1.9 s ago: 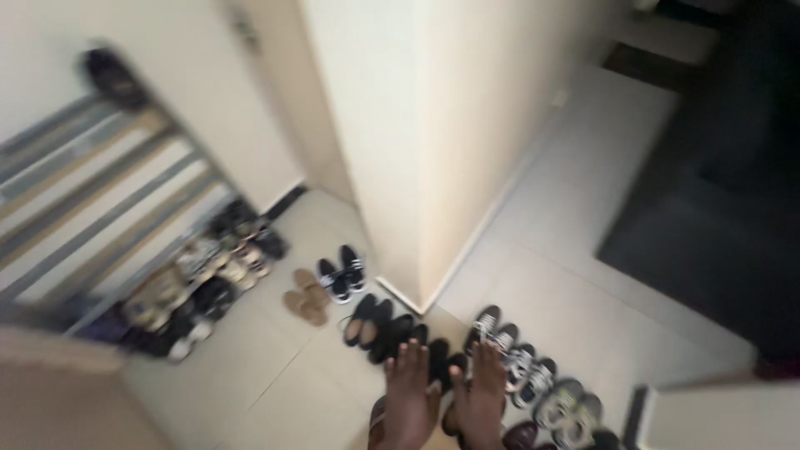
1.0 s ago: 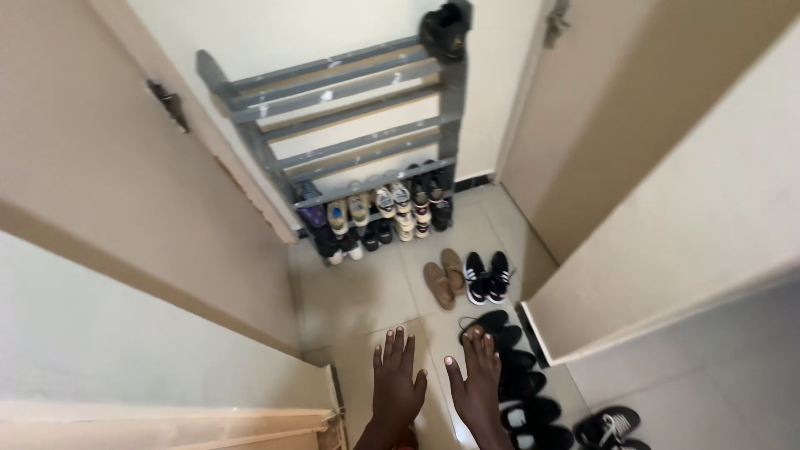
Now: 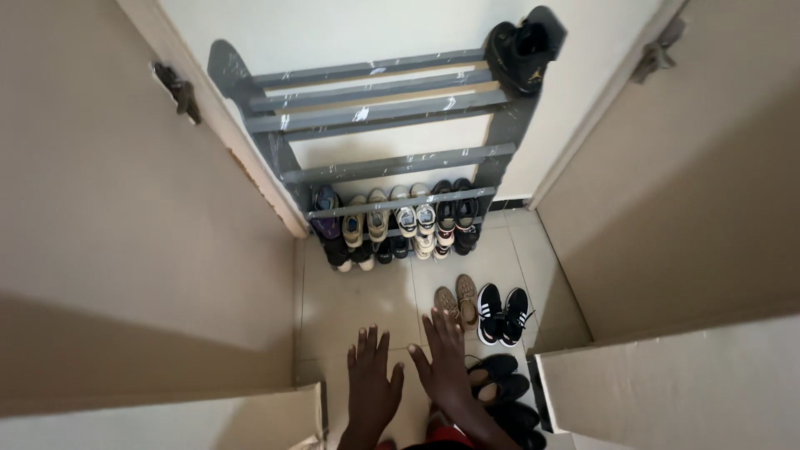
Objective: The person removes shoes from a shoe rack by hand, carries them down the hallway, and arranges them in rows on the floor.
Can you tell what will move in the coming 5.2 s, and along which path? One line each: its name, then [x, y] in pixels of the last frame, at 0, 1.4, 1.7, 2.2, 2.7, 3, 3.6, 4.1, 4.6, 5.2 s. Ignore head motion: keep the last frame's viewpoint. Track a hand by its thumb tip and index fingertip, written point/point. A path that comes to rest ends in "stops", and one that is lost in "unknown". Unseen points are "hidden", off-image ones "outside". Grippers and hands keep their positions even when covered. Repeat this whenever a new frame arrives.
pair of white sneakers with black stripes: [414, 212] [414, 212] [414, 212] [414, 212] [414, 212] [414, 212] [420, 188] [419, 189] [430, 211] [491, 240]
left hand: [400, 365]/[383, 333] [376, 268]/[373, 242] [387, 266]/[383, 240] [398, 259]/[390, 235] [406, 235]/[397, 219] [402, 194]/[393, 177] [401, 183]/[394, 165] [403, 182]/[396, 166] [396, 177]/[384, 161] [491, 261]/[499, 253]
right hand: [412, 346]/[426, 317] [391, 251]/[410, 235] [398, 249]/[415, 232] [411, 242]/[426, 226] [413, 231]/[422, 215] [409, 211]/[418, 198] [414, 198]/[425, 194] [421, 197]/[426, 196] [434, 226]/[440, 227] [492, 263]/[496, 266]

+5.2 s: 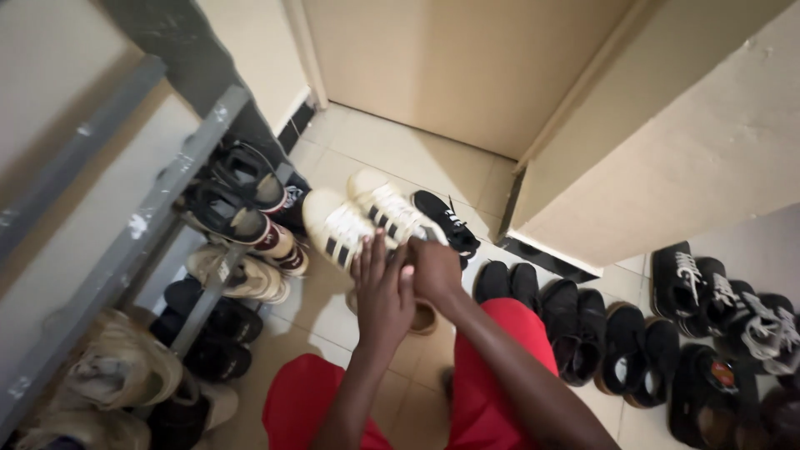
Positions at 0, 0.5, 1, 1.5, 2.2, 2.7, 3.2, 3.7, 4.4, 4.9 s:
pair of white sneakers with black stripes: [371, 225] [403, 218] [398, 195] [390, 192] [412, 207] stops
pair of cream sneakers: [100, 387] [100, 387] [100, 387] [100, 387] [100, 387] [100, 387] [100, 387] [118, 361] [85, 389] [101, 353]
left hand: [406, 269]/[402, 240] [417, 269]/[407, 248] [369, 304]/[357, 295] [369, 294]/[354, 283] [289, 297]/[262, 267] [250, 374]/[251, 340] [199, 431]/[215, 391] [147, 389]/[122, 367] [162, 380]/[142, 378] [156, 351]/[153, 350]
right hand: [407, 258]/[414, 255] [409, 228]/[421, 229] [399, 200]/[408, 199] [386, 202]/[391, 192] [285, 293]/[271, 259] [242, 373]/[234, 338] [179, 426]/[174, 375] [172, 364]/[143, 357] [180, 351]/[155, 343] [183, 361]/[164, 343]

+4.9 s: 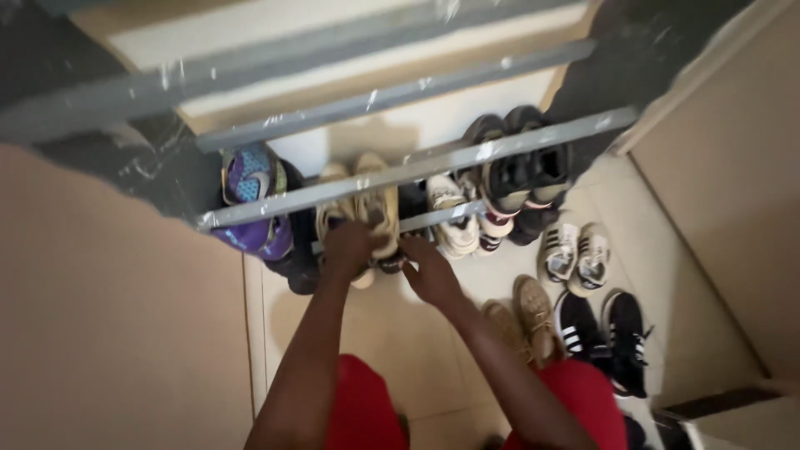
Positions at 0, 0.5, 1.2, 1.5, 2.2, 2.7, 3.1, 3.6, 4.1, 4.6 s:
pair of cream sneakers: [358, 209] [453, 378] outside outside hidden hidden hidden hidden outside outside
left hand: [389, 241]/[377, 232] [473, 443]/[452, 429] outside outside outside outside unknown
right hand: [403, 265]/[402, 242] [455, 373]/[472, 381] outside outside outside outside outside outside outside outside

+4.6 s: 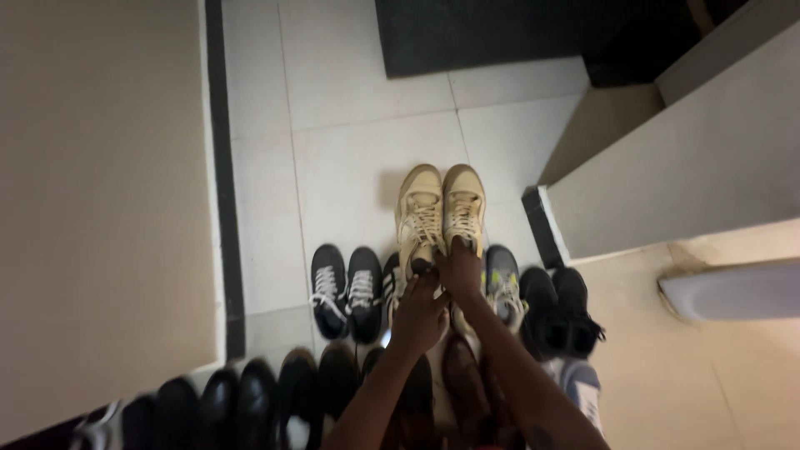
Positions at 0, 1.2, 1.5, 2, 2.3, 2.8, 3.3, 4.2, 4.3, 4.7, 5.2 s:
pair of cream sneakers: [441, 219] [486, 264] stops
left hand: [445, 313]/[451, 290] [421, 279]/[407, 241] [420, 286]/[392, 234] unknown
right hand: [437, 254]/[451, 252] [429, 259]/[439, 233] [426, 270]/[452, 224] unknown

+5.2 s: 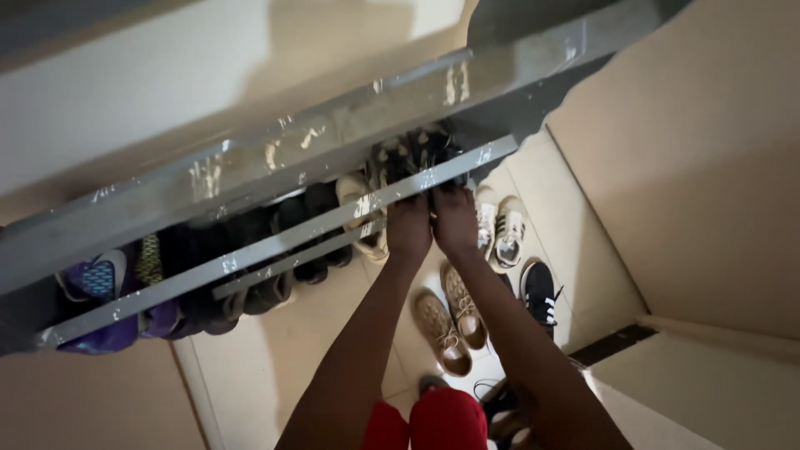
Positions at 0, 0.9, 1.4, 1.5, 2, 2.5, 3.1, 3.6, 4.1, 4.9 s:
dark gray sneaker: [399, 175] outside outside outside outside outside outside outside outside outside
dark gray sneaker: [439, 160] outside outside outside outside outside outside outside outside outside
left hand: [424, 220]/[424, 204] outside outside outside outside outside outside outside outside outside
right hand: [431, 216]/[433, 191] outside outside outside outside outside outside outside outside outside

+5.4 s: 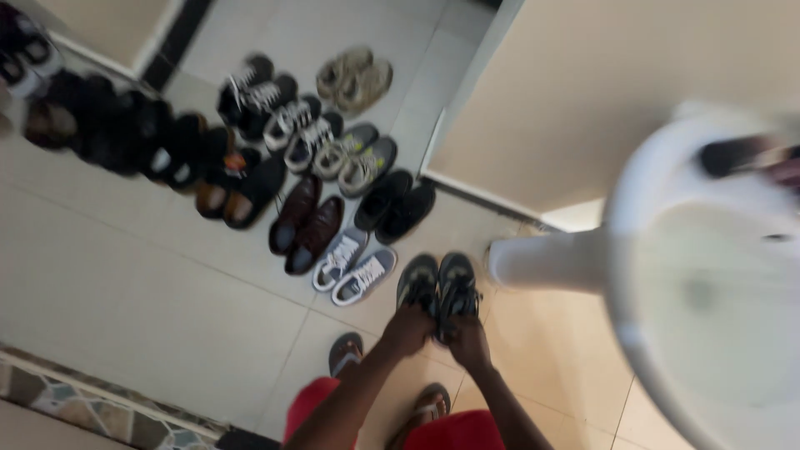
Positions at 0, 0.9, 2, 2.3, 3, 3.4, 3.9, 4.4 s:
dark gray sneaker: [418, 288] [424, 224] [489, 389] hidden hidden hidden hidden hidden
dark gray sneaker: [458, 290] [454, 230] [508, 333] outside hidden hidden hidden hidden
left hand: [425, 331]/[427, 332] [421, 264]/[423, 257] outside/[412, 403] outside outside outside unknown
right hand: [446, 332]/[445, 323] [438, 266]/[437, 256] [513, 395]/[563, 335] outside/[488, 420] outside outside unknown

